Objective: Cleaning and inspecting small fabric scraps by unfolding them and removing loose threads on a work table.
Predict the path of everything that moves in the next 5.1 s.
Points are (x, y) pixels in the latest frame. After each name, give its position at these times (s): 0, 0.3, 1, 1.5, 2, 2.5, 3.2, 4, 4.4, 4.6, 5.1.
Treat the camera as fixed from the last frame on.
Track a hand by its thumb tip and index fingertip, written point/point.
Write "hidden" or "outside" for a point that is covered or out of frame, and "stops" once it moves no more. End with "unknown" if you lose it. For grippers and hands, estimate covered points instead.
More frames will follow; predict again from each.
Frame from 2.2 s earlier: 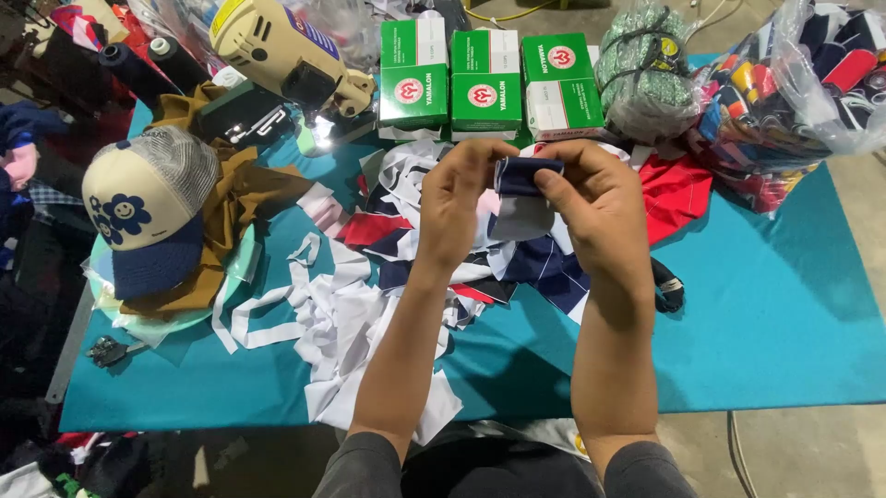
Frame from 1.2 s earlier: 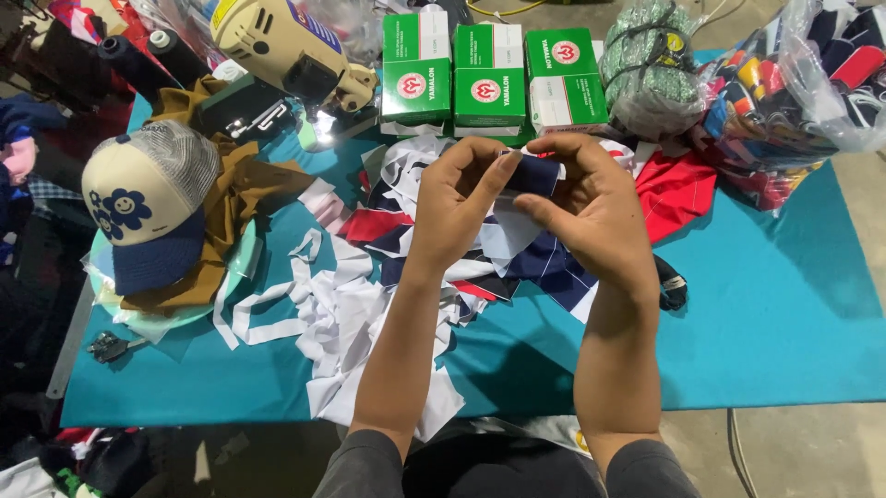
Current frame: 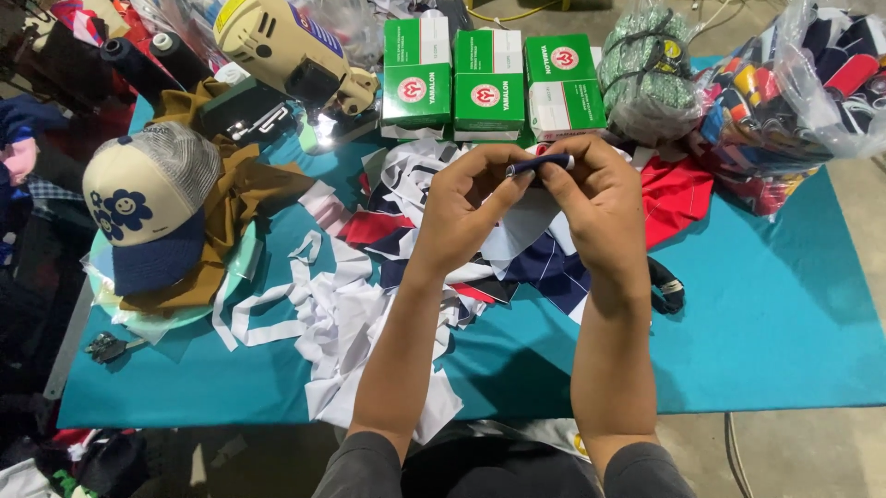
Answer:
navy and pale blue fabric strip: (536, 180) (535, 196) (527, 173) (525, 189) (522, 187) (521, 196) (525, 200) (532, 185) (530, 205) (535, 202) (530, 183)
left hand: (521, 180)/(529, 157) (524, 197)/(533, 175) (521, 183)/(520, 157) (519, 175)/(523, 163) (515, 167)/(519, 168) (513, 169)/(516, 162) (501, 187)/(522, 172) (517, 182)/(527, 156) (507, 196)/(531, 187) (527, 190)/(536, 176) (524, 181)/(526, 167)
right hand: (547, 165)/(548, 156) (555, 194)/(552, 177) (550, 170)/(550, 184) (533, 169)/(534, 164) (527, 177)/(528, 167) (531, 182)/(534, 167) (551, 191)/(541, 173) (541, 179)/(547, 159) (575, 170)/(543, 165) (539, 185)/(548, 158) (537, 176)/(539, 162)

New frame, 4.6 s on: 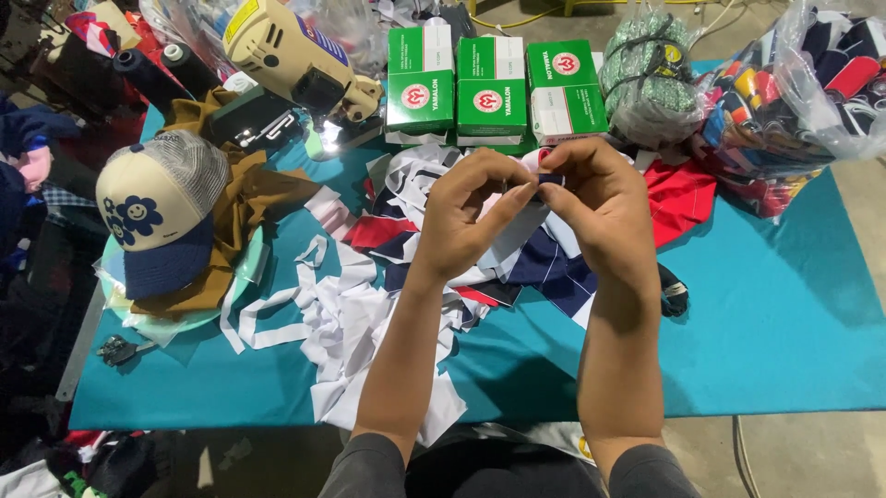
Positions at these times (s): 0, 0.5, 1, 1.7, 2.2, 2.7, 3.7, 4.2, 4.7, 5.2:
navy and pale blue fabric strip: (536, 203) (531, 185) (526, 195) (578, 169) (705, 207) (532, 208) (522, 204) (463, 171) (444, 182) (494, 150)
left hand: (527, 191)/(536, 178) (524, 183)/(527, 170) (510, 177)/(518, 180) (541, 215)/(536, 215) (497, 207)/(487, 178) (527, 183)/(534, 175) (523, 179)/(523, 182) (386, 135)/(388, 130) (234, 163)/(236, 168) (254, 160)/(251, 175)
right hand: (540, 187)/(548, 161) (538, 178)/(539, 165) (528, 190)/(535, 175) (643, 140)/(662, 125) (830, 151)/(864, 149) (554, 199)/(534, 183) (536, 182)/(533, 168) (507, 217)/(503, 187) (643, 198)/(649, 193) (736, 131)/(738, 144)

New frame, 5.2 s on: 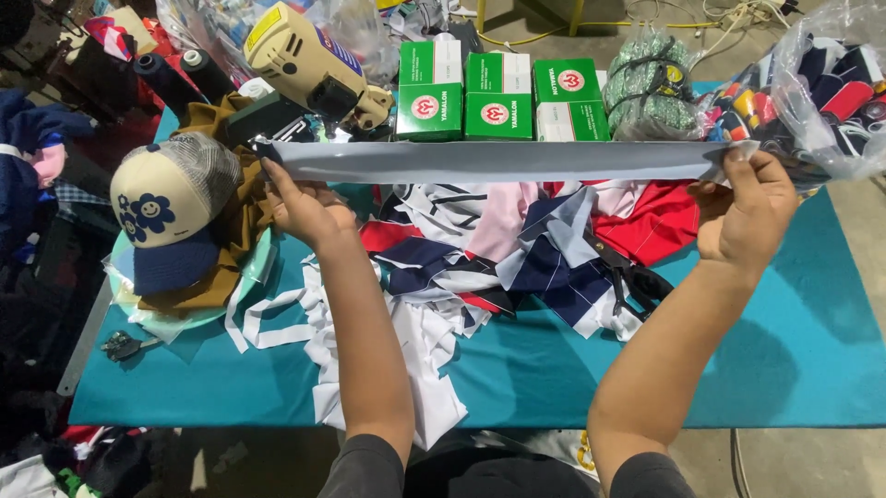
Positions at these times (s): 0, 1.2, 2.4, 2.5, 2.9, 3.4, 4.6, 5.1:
navy and pale blue fabric strip: (501, 162) (536, 200) (532, 201) (533, 201) (530, 206) (541, 201) (533, 198) (525, 203)
left hand: (270, 164)/(265, 178) (523, 199)/(531, 179) (526, 190)/(529, 182) (528, 189)/(529, 178) (527, 190)/(529, 185) (528, 195)/(531, 175) (525, 195)/(528, 184) (504, 173)/(518, 202)
right hand: (733, 151)/(735, 163) (549, 193)/(549, 178) (530, 199)/(537, 180) (537, 189)/(538, 181) (532, 191)/(533, 183) (549, 189)/(548, 175) (534, 207)/(544, 173) (537, 192)/(534, 180)

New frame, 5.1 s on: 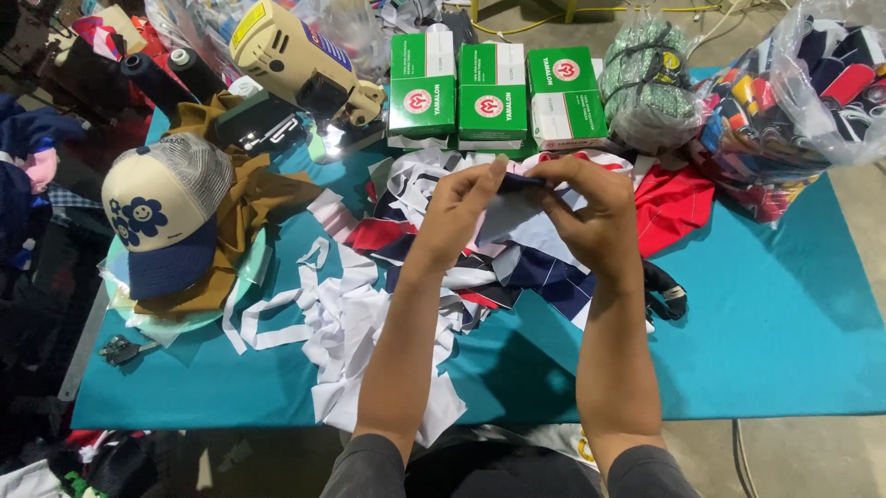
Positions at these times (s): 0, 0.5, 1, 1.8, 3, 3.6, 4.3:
navy and pale blue fabric strip: (518, 198) (530, 191) (523, 186) (532, 195) (537, 188) (547, 204) (540, 191)
left hand: (496, 168)/(511, 196) (521, 189)/(523, 177) (510, 177)/(520, 175) (522, 183)/(524, 181) (526, 183)/(532, 166) (523, 203)/(543, 200) (525, 190)/(539, 175)
right hand: (530, 186)/(526, 174) (533, 189)/(537, 167) (540, 192)/(556, 122) (539, 185)/(539, 169) (543, 184)/(545, 171) (554, 199)/(556, 179) (550, 186)/(551, 163)

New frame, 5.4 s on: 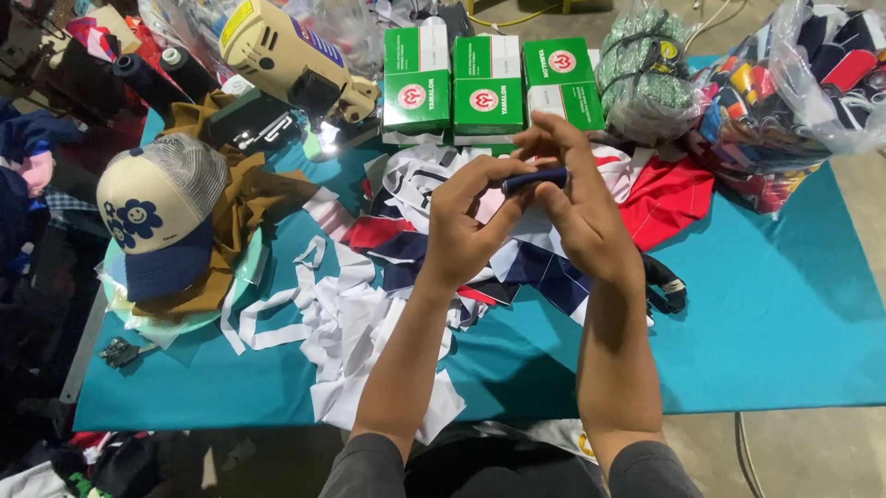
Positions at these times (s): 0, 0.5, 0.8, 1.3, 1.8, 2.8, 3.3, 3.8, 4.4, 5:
navy and pale blue fabric strip: (533, 184) (568, 176) (585, 166) (633, 187) (540, 173) (525, 184) (521, 186) (514, 197) (458, 174) (430, 173)
left hand: (529, 192)/(531, 166) (544, 224)/(543, 207) (438, 182)/(445, 184) (485, 163)/(466, 117) (556, 193)/(525, 120) (507, 172)/(496, 138) (508, 166)/(495, 127) (518, 188)/(518, 159) (408, 146)/(409, 137) (251, 155)/(263, 155)
right hand: (542, 187)/(536, 112) (644, 132)/(637, 128) (762, 130)/(767, 130) (727, 123)/(734, 115) (556, 158)/(551, 150) (540, 162)/(534, 156) (532, 166)/(528, 160) (525, 175)/(521, 170) (478, 214)/(482, 211) (581, 197)/(587, 192)

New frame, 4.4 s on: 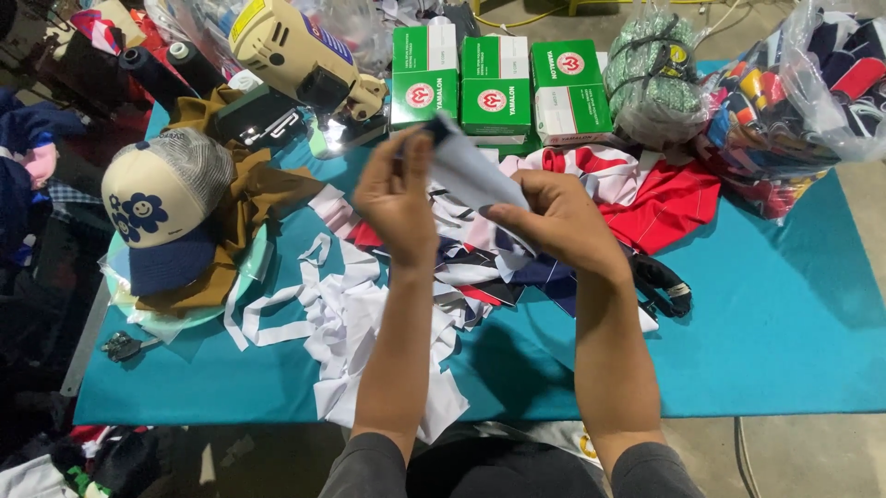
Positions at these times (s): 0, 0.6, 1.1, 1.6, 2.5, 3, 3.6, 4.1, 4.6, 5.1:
navy and pale blue fabric strip: (471, 173) (442, 172) (492, 144) (544, 196) (557, 190) (550, 202) (554, 186) (547, 182) (546, 174) (547, 182)
left hand: (421, 144)/(422, 135) (264, 150)/(275, 150) (302, 145)/(300, 139) (546, 191)/(548, 175) (555, 197)/(557, 173) (532, 197)/(545, 179) (547, 186)/(554, 159) (539, 183)/(548, 160) (543, 179)/(515, 109) (535, 187)/(545, 162)
right hand: (490, 214)/(493, 210) (591, 199)/(598, 193) (698, 130)/(694, 134) (559, 196)/(559, 155) (565, 190)/(568, 170) (570, 194)/(569, 177) (568, 182)/(580, 150) (565, 184)/(571, 114) (556, 169)/(555, 159) (565, 177)/(559, 163)

